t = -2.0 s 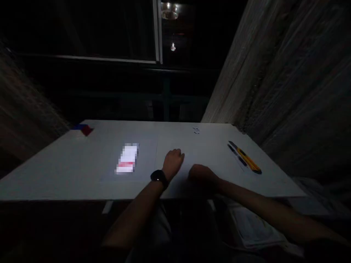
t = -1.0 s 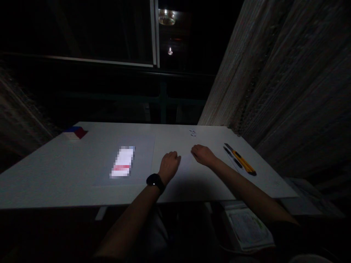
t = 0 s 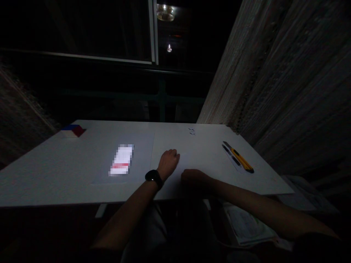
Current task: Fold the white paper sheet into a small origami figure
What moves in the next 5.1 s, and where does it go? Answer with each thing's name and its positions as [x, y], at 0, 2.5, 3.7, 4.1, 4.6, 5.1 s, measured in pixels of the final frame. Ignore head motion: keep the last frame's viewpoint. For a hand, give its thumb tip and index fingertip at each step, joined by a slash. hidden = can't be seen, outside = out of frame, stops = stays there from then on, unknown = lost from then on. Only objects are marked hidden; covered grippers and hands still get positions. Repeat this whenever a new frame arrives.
white paper sheet: [180, 171] [180, 170] [176, 163] [176, 159] stops
left hand: [177, 158]/[177, 159] [178, 158]/[178, 159] [177, 143]/[178, 147] [174, 136]/[174, 139] [172, 135]/[173, 139] [171, 136]/[172, 140]
right hand: [183, 184]/[184, 185] [186, 191]/[182, 191] [186, 161]/[190, 163] [192, 153]/[192, 157] [193, 155]/[192, 157] [194, 144]/[190, 146]

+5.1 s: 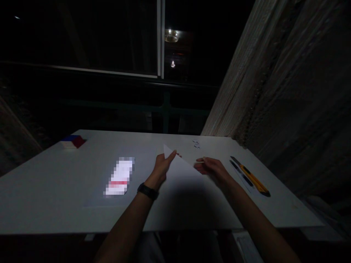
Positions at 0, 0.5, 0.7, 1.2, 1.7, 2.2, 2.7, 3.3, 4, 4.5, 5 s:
white paper sheet: [180, 178] [183, 177] [189, 177] [191, 191] [192, 193] [192, 193] [193, 194] [195, 189] [183, 153] [184, 152] [182, 156]
left hand: [176, 152]/[177, 155] [177, 156]/[176, 157] [176, 156]/[175, 158] [182, 169]/[181, 170] [182, 182]/[183, 181] [185, 180]/[185, 180] [173, 183]/[174, 184] [195, 183]/[185, 182] [176, 153]/[175, 154] [178, 153]/[177, 156] [173, 152]/[173, 156]
right hand: [202, 162]/[197, 163] [189, 168]/[192, 171] [194, 170]/[197, 172] [195, 183]/[194, 183] [203, 183]/[201, 183] [194, 178]/[193, 177] [203, 180]/[203, 181] [196, 177]/[197, 177] [200, 151]/[190, 154] [189, 161]/[191, 166] [190, 169]/[189, 166]

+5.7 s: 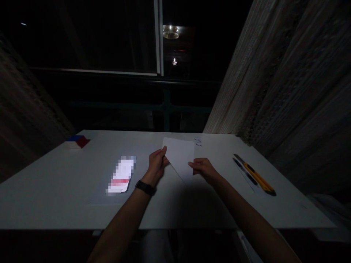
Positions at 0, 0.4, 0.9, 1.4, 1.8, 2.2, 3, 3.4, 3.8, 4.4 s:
white paper sheet: [181, 156] [182, 155] [183, 155] [183, 153] [185, 158] [190, 161] [190, 167] [195, 175] [193, 175] [192, 180]
left hand: [168, 148]/[168, 150] [168, 148]/[168, 150] [168, 149]/[169, 149] [167, 146]/[169, 150] [171, 148]/[172, 152] [179, 157]/[179, 159] [176, 160]/[177, 169] [178, 167]/[176, 174] [178, 172]/[173, 172] [174, 170]/[179, 164]
right hand: [189, 164]/[193, 169] [191, 160]/[197, 167] [192, 161]/[196, 166] [194, 156]/[195, 162] [196, 156]/[197, 160] [196, 160]/[194, 158] [200, 167]/[197, 166] [201, 171]/[197, 167] [201, 175]/[195, 169] [199, 176]/[192, 167]

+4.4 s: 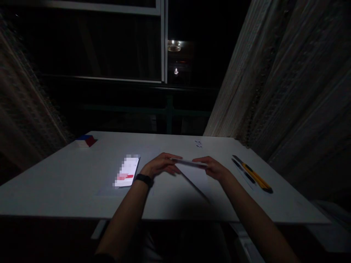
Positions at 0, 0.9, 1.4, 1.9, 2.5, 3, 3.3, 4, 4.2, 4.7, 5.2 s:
white paper sheet: [193, 173] [173, 151] [180, 156] [185, 157] [186, 155] [186, 156] [185, 156] [184, 151] [184, 152] stops
left hand: [177, 163]/[182, 159] [173, 149]/[173, 150] [182, 155]/[180, 155] [185, 157]/[184, 158] [184, 154]/[185, 155] [185, 154]/[186, 156] [184, 154]/[185, 156] [180, 153]/[184, 151] [181, 154]/[184, 151] stops
right hand: [200, 169]/[193, 162] [182, 174]/[177, 161] [182, 148]/[178, 145] [187, 150]/[186, 152] [191, 148]/[190, 148] [191, 145]/[191, 148] [190, 146]/[191, 148] [188, 149]/[186, 148] [188, 148]/[186, 147] [189, 147]/[189, 147] [191, 147]/[191, 147]

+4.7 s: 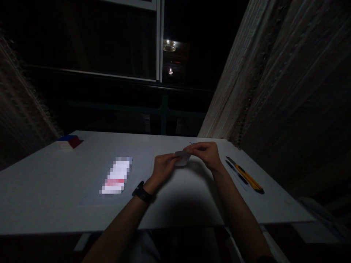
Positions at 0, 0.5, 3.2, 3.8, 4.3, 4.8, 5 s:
white paper sheet: [182, 158] [182, 159] [180, 172] [180, 172] [177, 172] [179, 164] [178, 164]
left hand: [179, 158]/[182, 156] [180, 158]/[182, 156] [180, 161]/[178, 165] [180, 161]/[177, 164] [178, 156]/[178, 163] [182, 160]/[177, 159] [181, 160]/[175, 157]
right hand: [188, 151]/[188, 151] [189, 151]/[190, 150] [179, 156]/[177, 164] [178, 155]/[179, 164] [179, 156]/[179, 166] [184, 153]/[187, 164] [183, 154]/[184, 163]

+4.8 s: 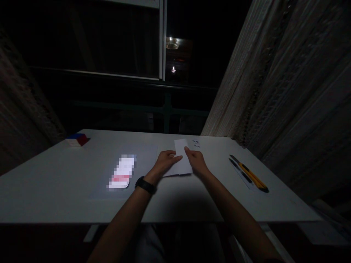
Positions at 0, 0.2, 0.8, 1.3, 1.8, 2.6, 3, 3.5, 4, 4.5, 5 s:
white paper sheet: [180, 161] [180, 160] [177, 156] [182, 156] [183, 158] [181, 163] [180, 164] [181, 165] [179, 164] [177, 162] [178, 169]
left hand: [183, 157]/[179, 156] [182, 157]/[176, 155] [175, 151]/[174, 149] [180, 153]/[180, 154] [182, 155]/[182, 154] [183, 156]/[178, 160] [182, 156]/[177, 159] [184, 158]/[175, 163] [182, 156]/[174, 160] [179, 153]/[174, 156] [180, 159]/[179, 164]
right hand: [185, 150]/[189, 161] [184, 151]/[185, 160] [176, 160]/[176, 159] [187, 149]/[187, 151] [190, 147]/[190, 147] [189, 147]/[188, 150] [187, 148]/[187, 155] [188, 148]/[187, 154] [185, 151]/[185, 160] stops

